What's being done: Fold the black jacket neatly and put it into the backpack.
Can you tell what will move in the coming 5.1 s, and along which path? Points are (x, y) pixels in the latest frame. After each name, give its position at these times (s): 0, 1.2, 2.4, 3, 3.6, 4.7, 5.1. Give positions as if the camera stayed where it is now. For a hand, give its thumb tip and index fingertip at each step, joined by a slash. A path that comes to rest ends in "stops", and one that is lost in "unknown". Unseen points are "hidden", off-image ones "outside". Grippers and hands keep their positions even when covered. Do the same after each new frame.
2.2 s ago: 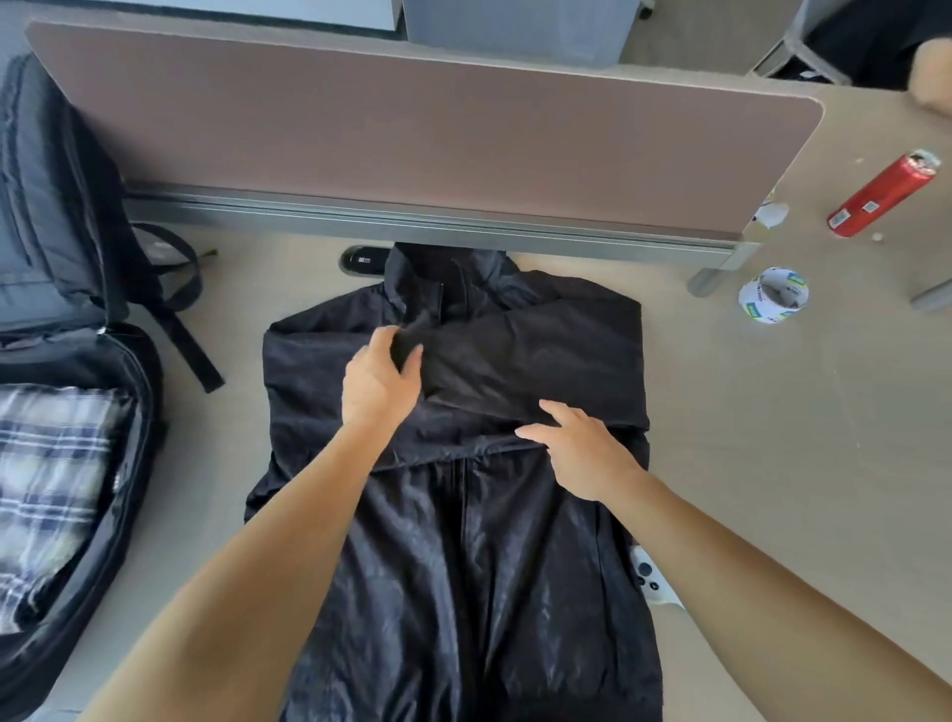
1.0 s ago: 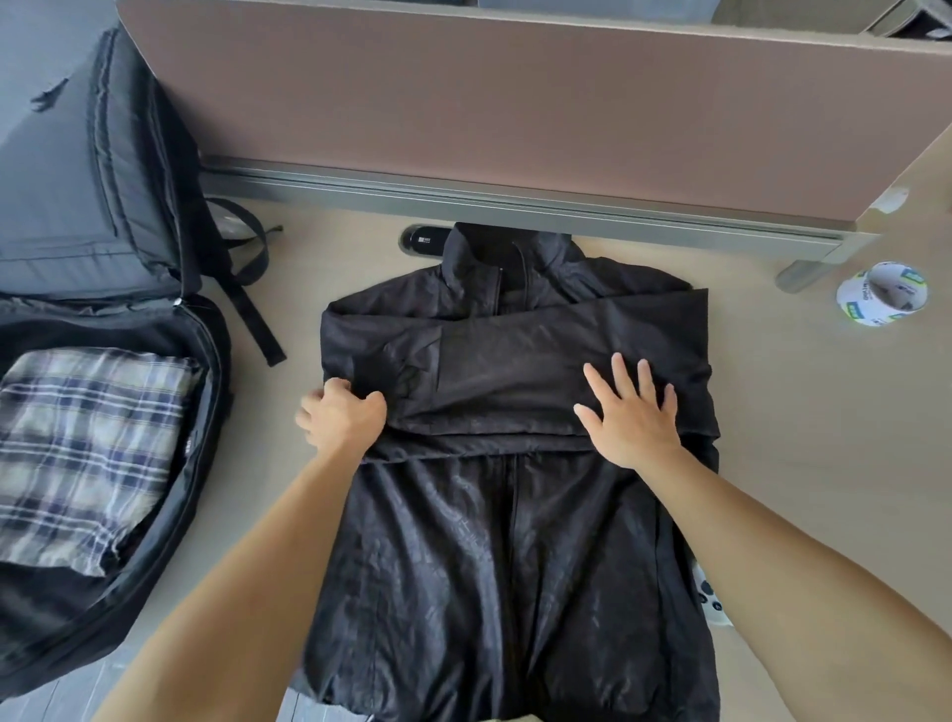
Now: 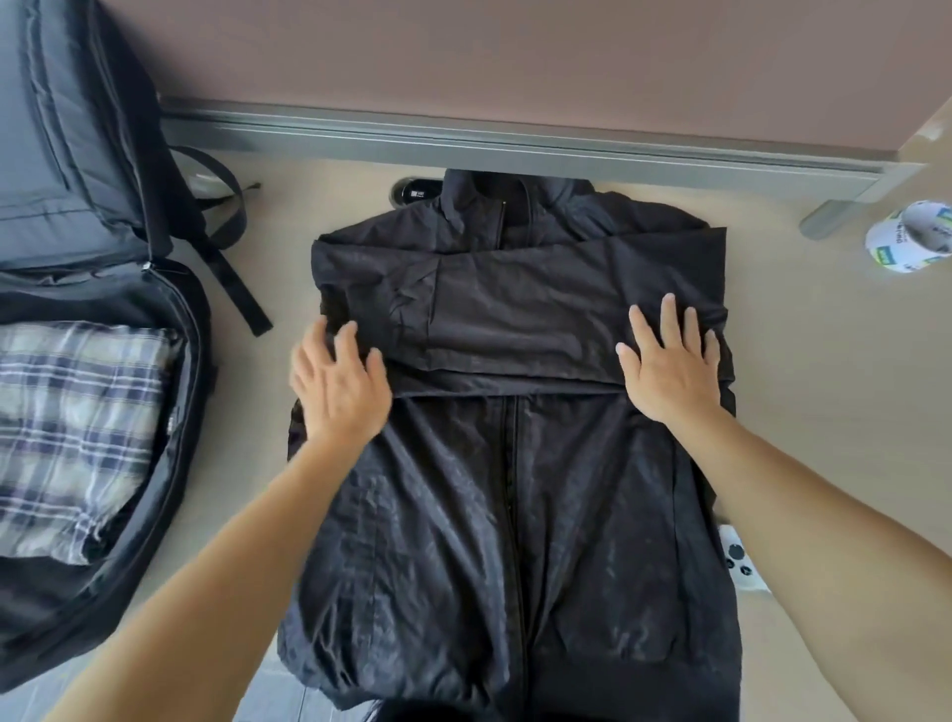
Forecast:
black jacket: (513, 439) (496, 407) (494, 433) (502, 439) (506, 426) (487, 403) (481, 434)
left hand: (375, 355)/(351, 329) (490, 433)/(459, 388) (487, 616)/(477, 557) (501, 520)/(484, 490) (505, 458)/(487, 461) (476, 324)/(471, 279) (460, 353)/(450, 321)
right hand: (625, 344)/(638, 311) (516, 451)/(525, 404) (538, 609)/(528, 609) (532, 561)/(528, 512) (534, 467)/(534, 472) (530, 339)/(552, 301) (541, 352)/(555, 348)

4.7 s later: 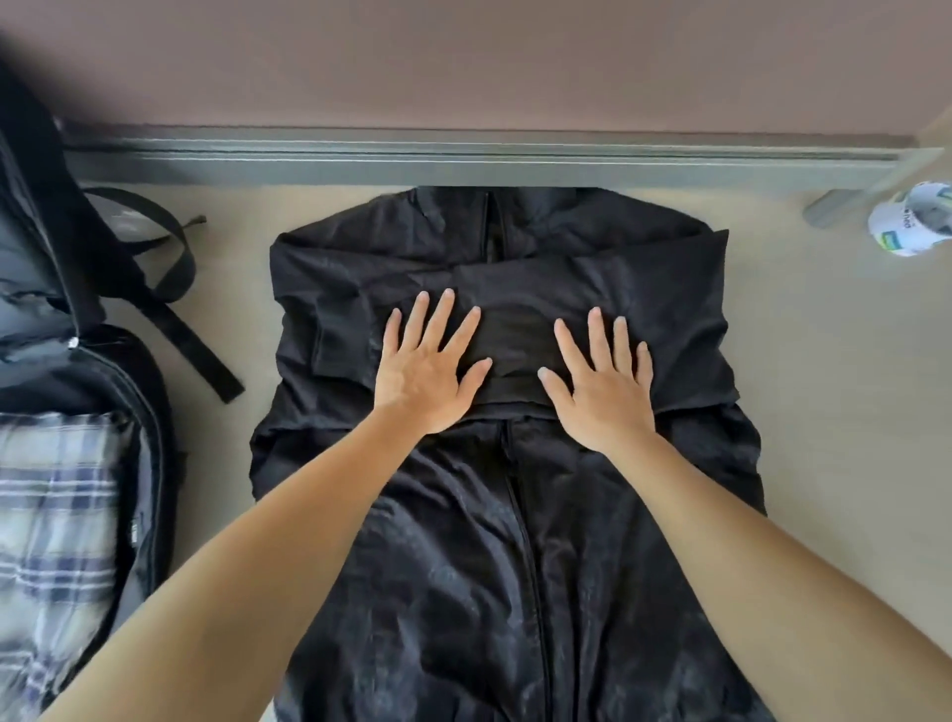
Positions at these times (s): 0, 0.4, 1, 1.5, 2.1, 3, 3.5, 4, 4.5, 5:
black jacket: (506, 447) (507, 487) (514, 479) (519, 500) (517, 474) (521, 427) (527, 441) (526, 460) (513, 511) (496, 612)
left hand: (484, 360)/(470, 308) (473, 399)/(454, 360) (430, 264)/(421, 249) (420, 392)/(407, 362) (414, 316)/(323, 309) (482, 333)/(464, 289) (484, 389)/(453, 368) (464, 506)/(429, 446) (333, 675)/(328, 639) outside
right hand: (546, 371)/(562, 324) (563, 387)/(574, 379) (577, 267)/(583, 262) (631, 361)/(621, 340) (563, 308)/(644, 295) (520, 324)/(531, 288) (530, 393)/(530, 353) (552, 472)/(552, 424) (709, 647)/(696, 613) outside

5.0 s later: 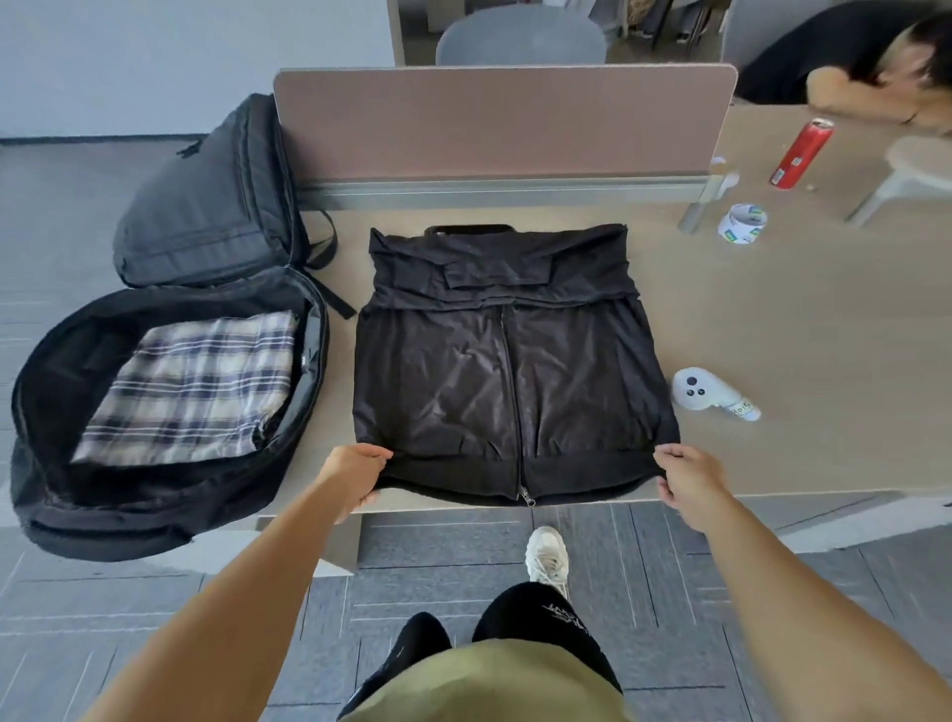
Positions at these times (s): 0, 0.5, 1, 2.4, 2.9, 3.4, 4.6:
black jacket: (509, 365) (503, 375) (509, 328) (508, 307) (514, 314) (518, 309) (510, 305)
left hand: (378, 459)/(394, 457) (382, 430)/(382, 431) (376, 327)/(386, 326) (463, 278)/(454, 279) (431, 273)/(427, 270) (432, 253)/(438, 250) (416, 240)/(406, 251)
right hand: (659, 457)/(652, 451) (664, 430)/(663, 432) (666, 333)/(665, 328) (507, 267)/(505, 276) (545, 269)/(555, 271) (558, 238)/(574, 248) (555, 247)/(567, 241)

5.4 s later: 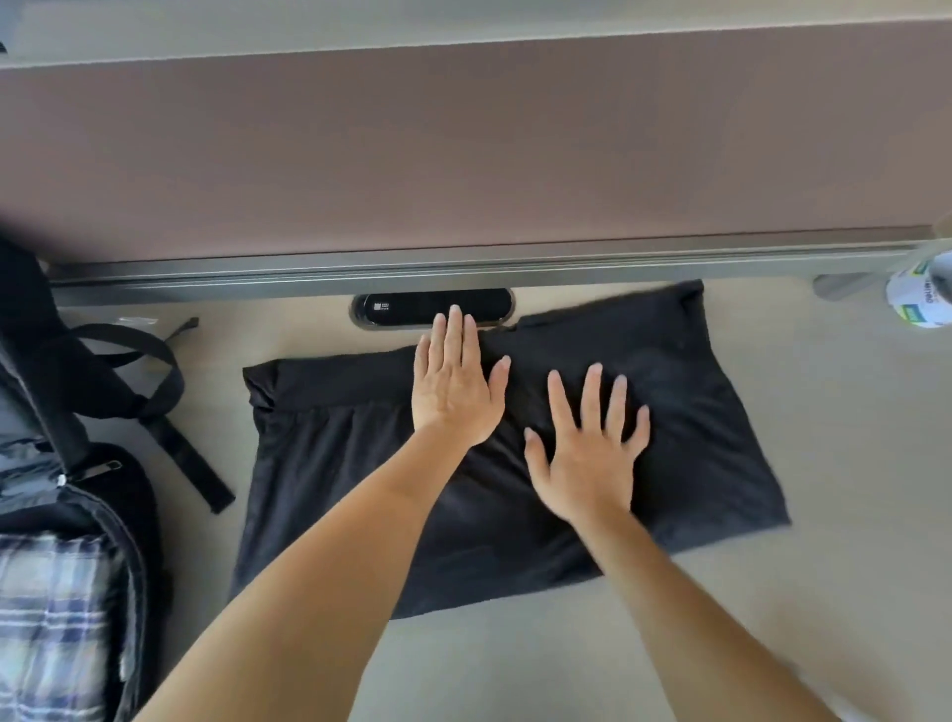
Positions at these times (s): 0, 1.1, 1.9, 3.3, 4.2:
black jacket: (513, 454) (572, 501) (577, 503) outside (522, 559)
left hand: (502, 359)/(463, 315) (507, 399)/(462, 410) (516, 390)/(502, 420) (273, 573)/(342, 579) (371, 616)/(384, 606)
right hand: (533, 436)/(557, 381) (666, 476)/(681, 486) (668, 455)/(663, 465) outside (677, 655)/(670, 631)

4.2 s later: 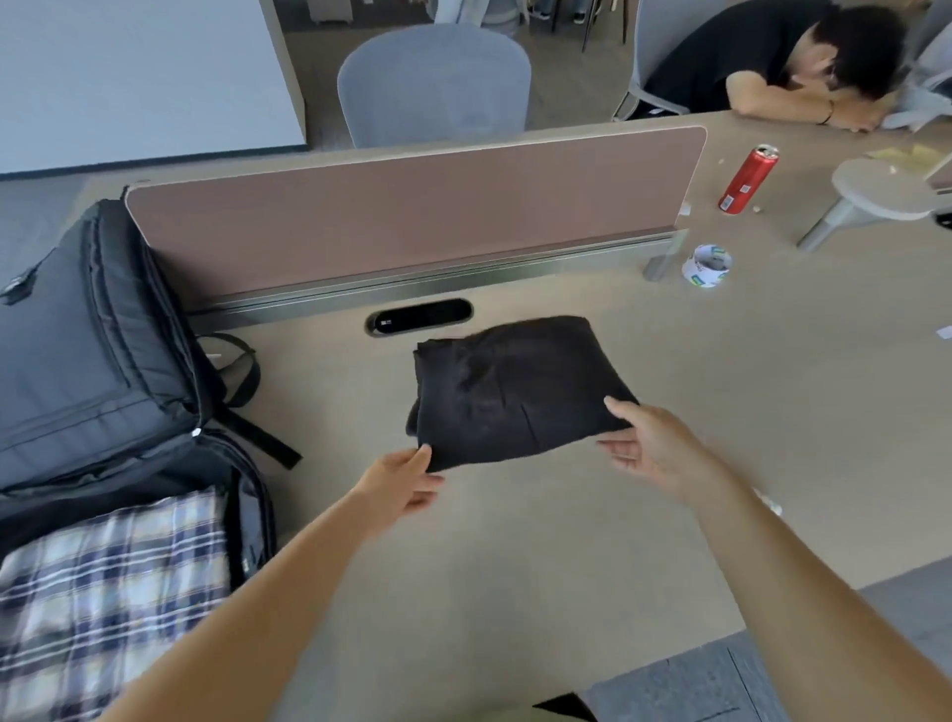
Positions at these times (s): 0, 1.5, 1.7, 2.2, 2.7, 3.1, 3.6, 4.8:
black jacket: (513, 392) (509, 442) (511, 438) (522, 421) (521, 409) (514, 425) (514, 400) (500, 360)
left hand: (433, 450)/(436, 461) (477, 397)/(480, 358) (475, 390)/(474, 378) (442, 439)/(442, 429) (457, 337)/(452, 340) (462, 342)/(460, 335) (518, 390)/(500, 357) (482, 367)/(482, 337)
right hand: (599, 404)/(599, 417) (553, 413)/(558, 385) (556, 403)/(548, 386) (588, 433)/(578, 413) (576, 346)/(563, 337) (555, 361)/(553, 353) (522, 377)/(519, 348) (495, 407)/(513, 389)

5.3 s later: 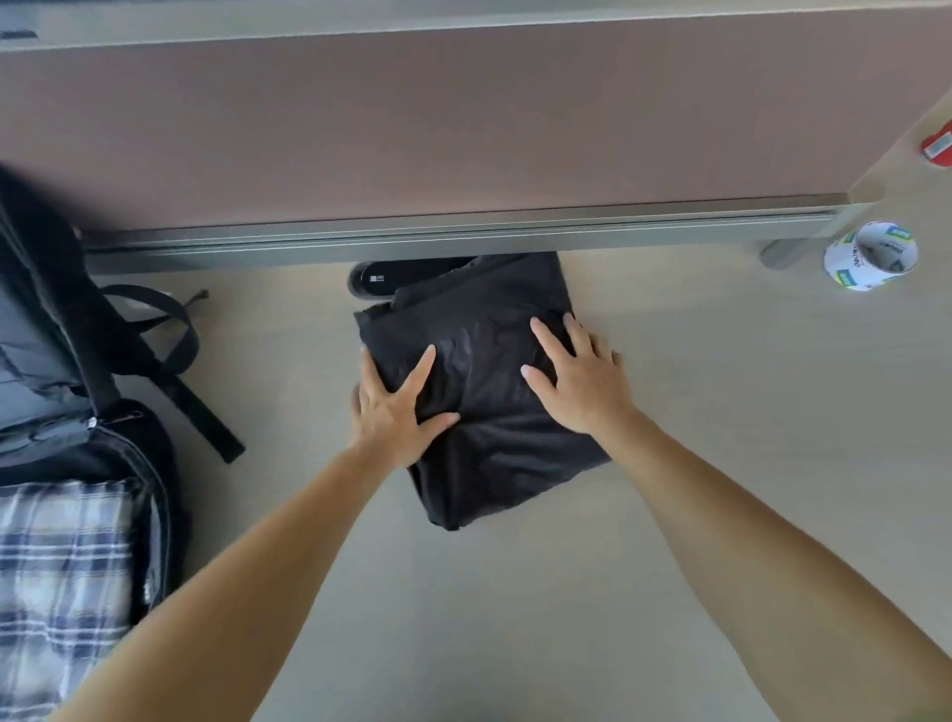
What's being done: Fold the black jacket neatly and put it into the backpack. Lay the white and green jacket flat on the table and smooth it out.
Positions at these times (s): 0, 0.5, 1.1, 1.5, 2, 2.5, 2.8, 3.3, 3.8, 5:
black jacket: (485, 390) (485, 434) (458, 550) outside outside outside outside outside outside hidden
left hand: (457, 414)/(429, 346) (435, 415)/(429, 374) (395, 537)/(387, 488) outside/(308, 620) outside outside outside outside outside unknown
right hand: (529, 367)/(539, 322) (537, 420)/(553, 365) (510, 525)/(507, 475) (469, 702)/(468, 637) outside outside outside outside outside unknown

